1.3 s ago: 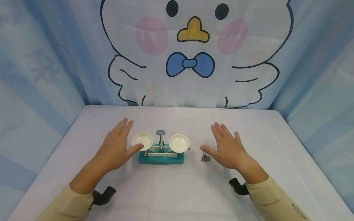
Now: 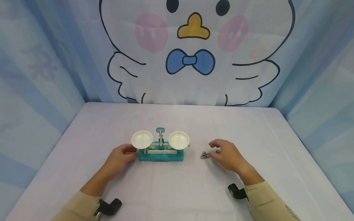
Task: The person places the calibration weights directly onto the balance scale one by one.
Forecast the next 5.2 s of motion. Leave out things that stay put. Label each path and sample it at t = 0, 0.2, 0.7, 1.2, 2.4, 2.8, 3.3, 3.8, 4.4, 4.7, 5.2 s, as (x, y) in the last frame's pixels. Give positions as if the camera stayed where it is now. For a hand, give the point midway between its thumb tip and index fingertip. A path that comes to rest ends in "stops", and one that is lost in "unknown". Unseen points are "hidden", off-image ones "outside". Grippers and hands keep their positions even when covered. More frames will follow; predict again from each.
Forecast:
small steel calibration weight: (207, 156) (207, 156) (208, 154) (208, 152) (176, 135) (176, 136) stops
right hand: (209, 149) (210, 150) (208, 153) (209, 150) (177, 134) (176, 136) (176, 136) (196, 135) (207, 150) (206, 152) (204, 151)

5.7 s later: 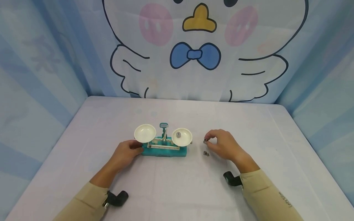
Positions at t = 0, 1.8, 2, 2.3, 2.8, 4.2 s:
small steel calibration weight: (205, 141) (185, 135) stops
right hand: (206, 141) (186, 135) (185, 135) (187, 134) (196, 135) (205, 151)

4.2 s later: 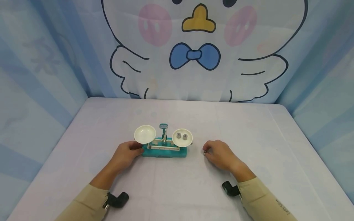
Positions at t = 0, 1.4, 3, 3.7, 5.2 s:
smaller steel calibration weight: (205, 152) (181, 137) (180, 142) stops
tiny steel calibration weight: (208, 154) (208, 154) (208, 154) (208, 154) (192, 140)
right hand: (205, 152) (183, 137) (204, 142) (209, 152) (193, 140)

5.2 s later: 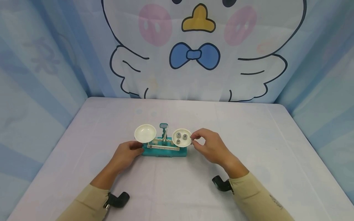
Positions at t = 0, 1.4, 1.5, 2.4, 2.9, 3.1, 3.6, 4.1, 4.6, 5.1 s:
tiny steel calibration weight: (191, 139) (183, 141) (186, 142) (186, 142) (186, 142) (186, 142) (186, 142) (186, 142) (186, 142) hidden
large steel calibration weight: hidden hidden hidden (222, 150) (222, 149) (222, 148) (222, 146) (206, 132) (177, 123) (153, 128)
right hand: (192, 140) (185, 140) (186, 139) (218, 140) (220, 146) (220, 147) (220, 144) (206, 131) (176, 122) (152, 127)

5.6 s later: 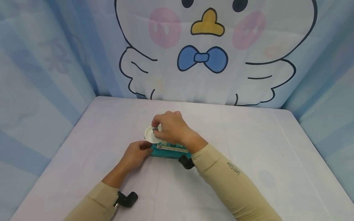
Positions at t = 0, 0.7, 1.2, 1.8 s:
right hand: (155, 128) (155, 129) (160, 127) (182, 130)

